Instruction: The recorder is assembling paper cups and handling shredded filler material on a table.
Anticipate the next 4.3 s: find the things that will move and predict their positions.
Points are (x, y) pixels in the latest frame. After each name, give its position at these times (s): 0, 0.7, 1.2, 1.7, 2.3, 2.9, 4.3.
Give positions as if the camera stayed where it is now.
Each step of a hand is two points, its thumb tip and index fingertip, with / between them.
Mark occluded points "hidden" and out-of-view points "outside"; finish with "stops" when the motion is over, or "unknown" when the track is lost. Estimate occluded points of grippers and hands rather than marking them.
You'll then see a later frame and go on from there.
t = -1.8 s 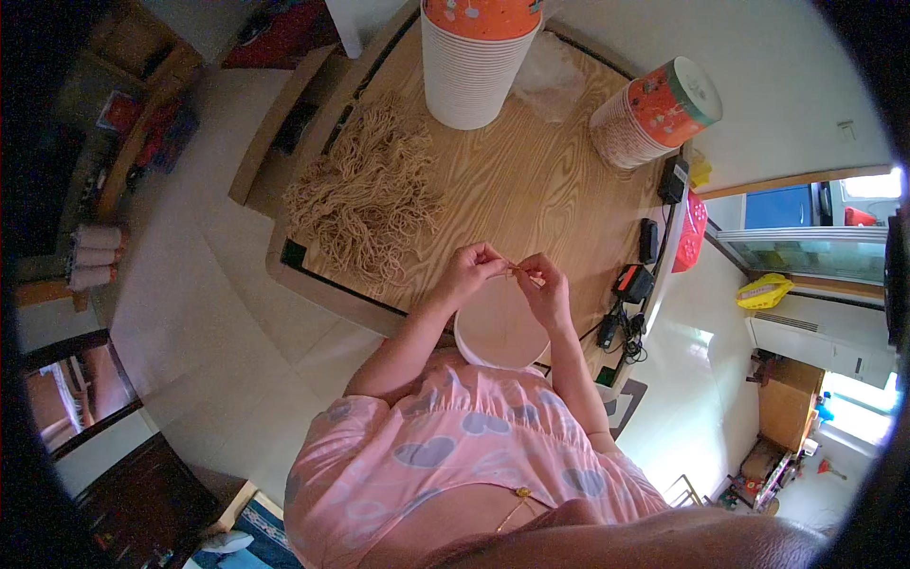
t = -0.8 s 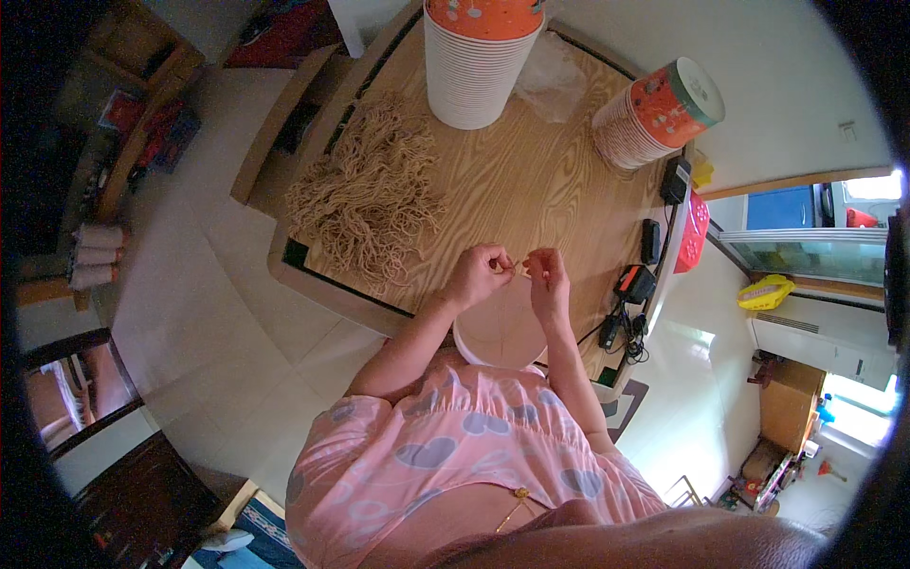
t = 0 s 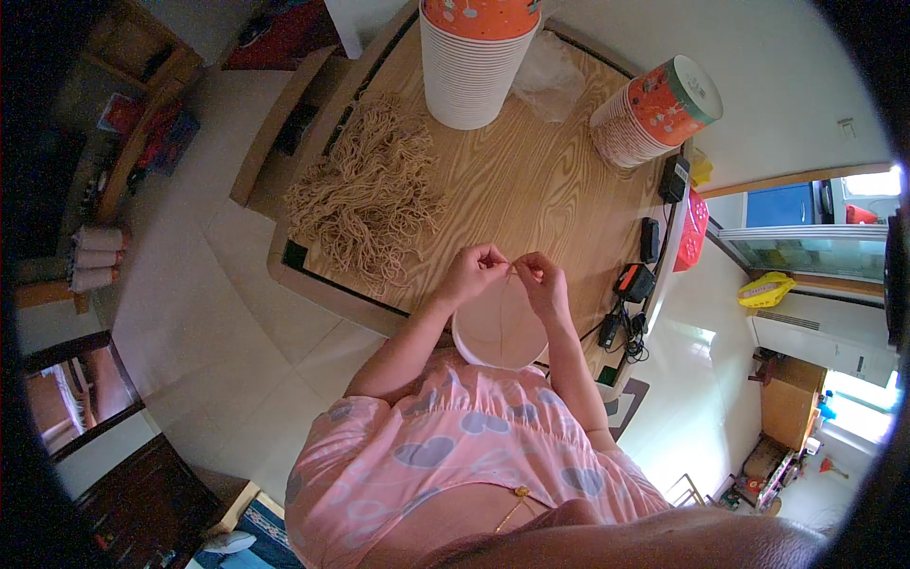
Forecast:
tan twine string: (505, 284) (505, 286) (502, 287) (501, 288) (503, 289) (504, 289) (504, 264)

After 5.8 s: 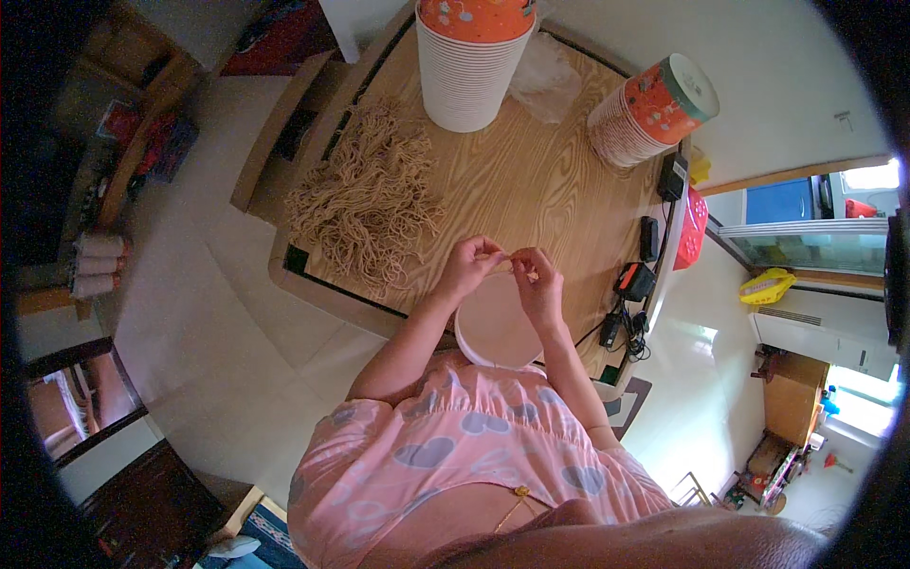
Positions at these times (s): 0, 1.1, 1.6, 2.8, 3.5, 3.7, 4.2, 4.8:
tan twine string: (508, 260) (512, 275) (505, 279) (503, 279) (506, 281) stops
left hand: (501, 254)/(498, 253) (510, 276)/(509, 270) (504, 278)/(501, 273) (505, 264)/(505, 264) (506, 265)/(507, 262) (505, 265)/(504, 262) (509, 270)/(507, 263) (507, 270)/(506, 270)
right hand: (516, 266)/(516, 260) (521, 270)/(523, 265) (527, 267)/(530, 272) (512, 276)/(515, 273) (520, 271)/(518, 269) (520, 271)/(518, 268) (521, 271)/(524, 267) (521, 272)/(529, 266)

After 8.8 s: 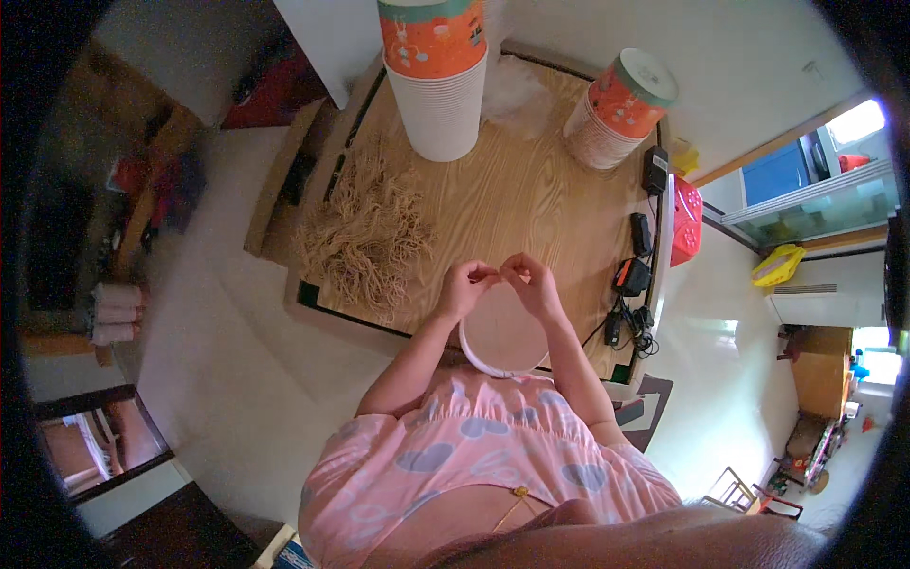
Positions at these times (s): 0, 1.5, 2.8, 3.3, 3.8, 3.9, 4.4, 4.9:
tan twine string: (499, 282) (497, 277) (501, 270) (509, 266) (505, 266) stops
left hand: (497, 278)/(494, 275) (490, 274)/(493, 269) (497, 261)/(496, 263) (505, 258)/(503, 261) (502, 256)/(501, 260) (503, 255)/(503, 255) (500, 262)/(500, 253) (497, 252)/(494, 253)

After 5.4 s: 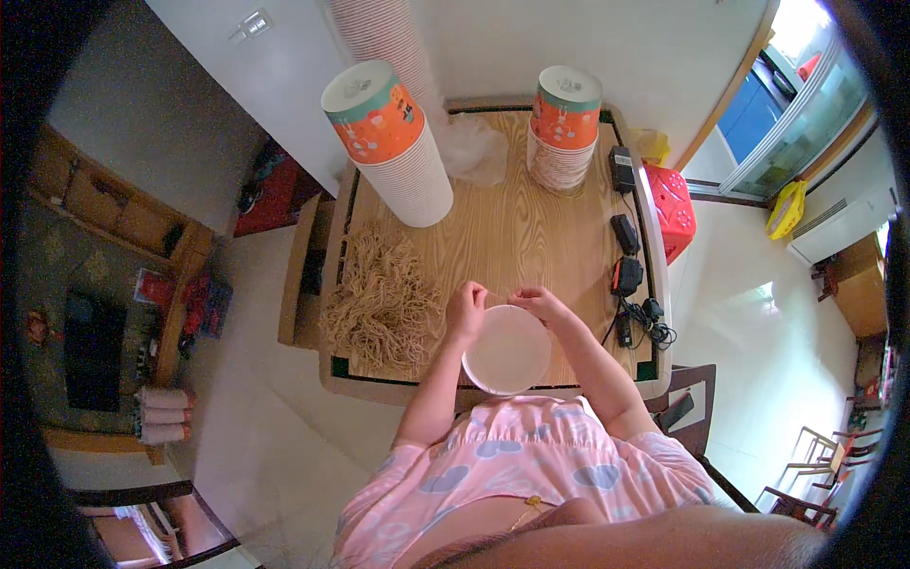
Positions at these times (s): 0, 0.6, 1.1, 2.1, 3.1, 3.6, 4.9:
tan twine string: (495, 300) (502, 312) (511, 337) stops
left hand: (482, 292)/(481, 295) (497, 307)/(500, 309) (503, 329)/(504, 330) (506, 334)/(505, 331) (506, 327)/(504, 325) (505, 337)/(507, 334) (505, 339)/(505, 334)
right hand: (509, 300)/(510, 304) (504, 308)/(505, 312) (516, 328)/(517, 332) (522, 346)/(521, 333) (526, 345)/(523, 334) (524, 346)/(523, 336) (517, 347)/(518, 339)

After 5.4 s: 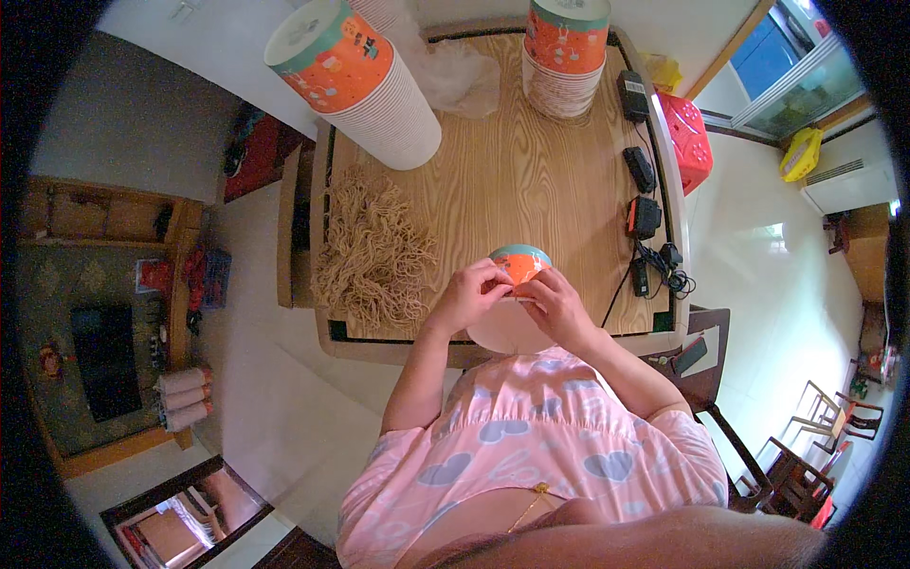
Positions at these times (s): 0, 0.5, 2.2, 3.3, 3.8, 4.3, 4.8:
orange and green paper cup: (513, 302) (518, 302) (492, 317) (544, 213) outside outside (570, 17)
tan twine string: (512, 293) (515, 289) hidden (549, 199) hidden hidden hidden
left hand: (507, 287)/(507, 282) (510, 280)/(508, 277) (477, 284)/(445, 262) (490, 231)/(475, 204) (490, 226)/(471, 209) stops
right hand: (528, 302)/(522, 290) (532, 297)/(525, 286) (506, 276)/(504, 279) (611, 176)/(598, 151) outside outside (627, 19)/(617, 7)

